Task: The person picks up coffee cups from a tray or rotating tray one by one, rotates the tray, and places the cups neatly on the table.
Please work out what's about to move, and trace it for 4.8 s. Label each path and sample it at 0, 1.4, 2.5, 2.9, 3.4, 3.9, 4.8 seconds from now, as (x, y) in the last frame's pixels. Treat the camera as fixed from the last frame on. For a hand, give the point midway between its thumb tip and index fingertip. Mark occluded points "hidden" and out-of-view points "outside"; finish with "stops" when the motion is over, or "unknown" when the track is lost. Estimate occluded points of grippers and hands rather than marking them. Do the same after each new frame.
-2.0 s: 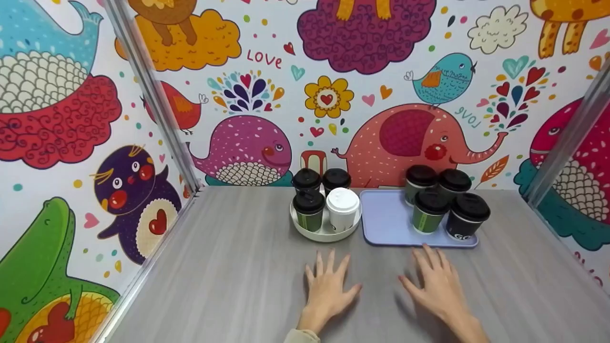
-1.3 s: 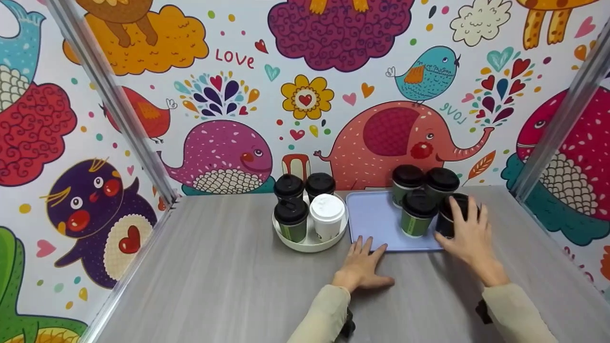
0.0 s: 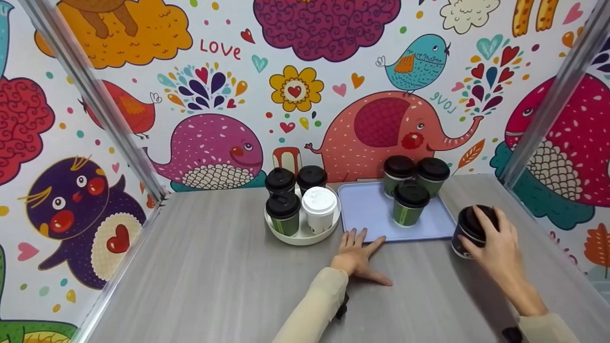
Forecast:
large black coffee cup with black lid: (474, 232) (506, 244) (511, 244) stops
green coffee cup with black lid: (409, 204) (409, 204) (407, 203) (414, 208) (437, 227) (452, 237) (455, 241)
right hand: (467, 227) (496, 233) (403, 200) (410, 205) (434, 222) (446, 234) (452, 239)

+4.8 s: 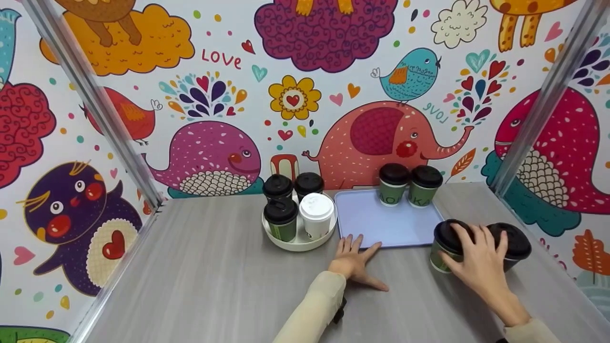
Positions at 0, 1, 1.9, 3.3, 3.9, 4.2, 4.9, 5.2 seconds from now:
green coffee cup with black lid: (449, 246) (482, 280) (524, 293) (531, 289) stops
green coffee cup with black lid: (424, 186) (424, 186) (424, 186) (424, 186) (422, 184) (422, 185) (431, 197) (436, 207)
right hand: (446, 244) (479, 280) (523, 293) (422, 217) (420, 182) (421, 182) (432, 196) (437, 206)

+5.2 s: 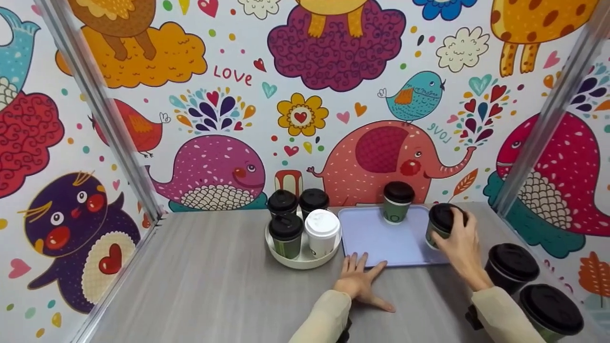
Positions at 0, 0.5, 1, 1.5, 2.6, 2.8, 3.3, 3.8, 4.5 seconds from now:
green coffee cup with black lid: (442, 226) (445, 237) (450, 246) (456, 256) (456, 262) stops
right hand: (443, 225) (444, 235) (449, 244) (454, 254) (454, 260) (454, 261) (422, 248) (397, 205) (392, 196)

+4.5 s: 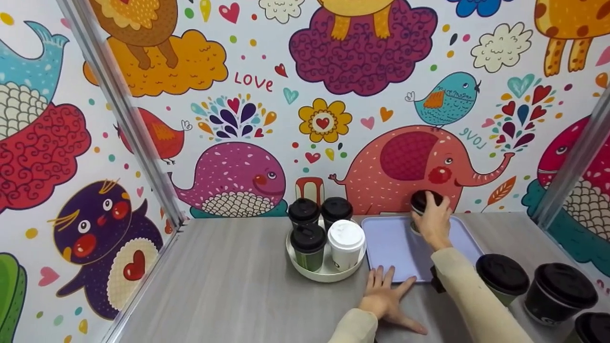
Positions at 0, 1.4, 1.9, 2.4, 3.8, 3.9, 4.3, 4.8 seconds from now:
green coffee cup with black lid: (425, 212) (430, 227) (430, 227) (430, 230) (429, 240) (430, 241) (433, 248) (437, 257)
right hand: (420, 206) (423, 221) (424, 223) (424, 224) (423, 234) (424, 235) (427, 243) (429, 251)

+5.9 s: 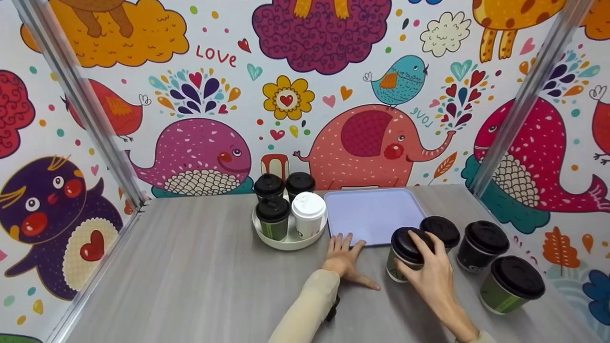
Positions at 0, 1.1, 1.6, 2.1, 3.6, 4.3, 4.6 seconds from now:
green coffee cup with black lid: (407, 254) (456, 279) (464, 284) (457, 271) stops
white coffee cup with white lid: (308, 214) (308, 214) (308, 214) (308, 214) (367, 225) (390, 234) (391, 236)
left hand: (370, 267) (369, 268) (373, 267) (301, 270) (293, 262) stops
right hand: (403, 250) (449, 275) (453, 281) unknown

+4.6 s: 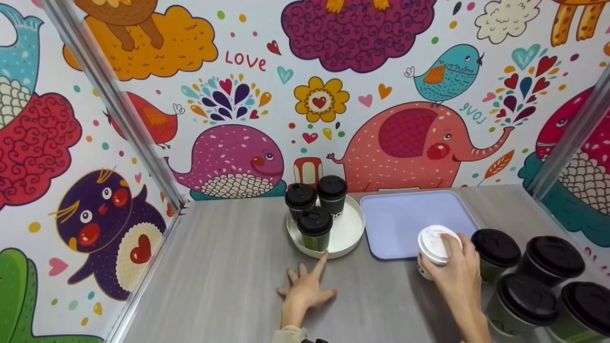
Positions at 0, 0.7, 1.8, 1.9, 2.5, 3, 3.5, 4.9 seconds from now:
green coffee cup with black lid: (315, 229) (315, 229) (315, 229) (316, 230) (318, 228) (324, 227) (325, 228) (335, 243)
left hand: (332, 275) (307, 265) (312, 267) stops
right hand: (432, 252) (432, 253) (324, 234) (317, 230) (314, 225) (319, 221) (322, 224) (329, 238)

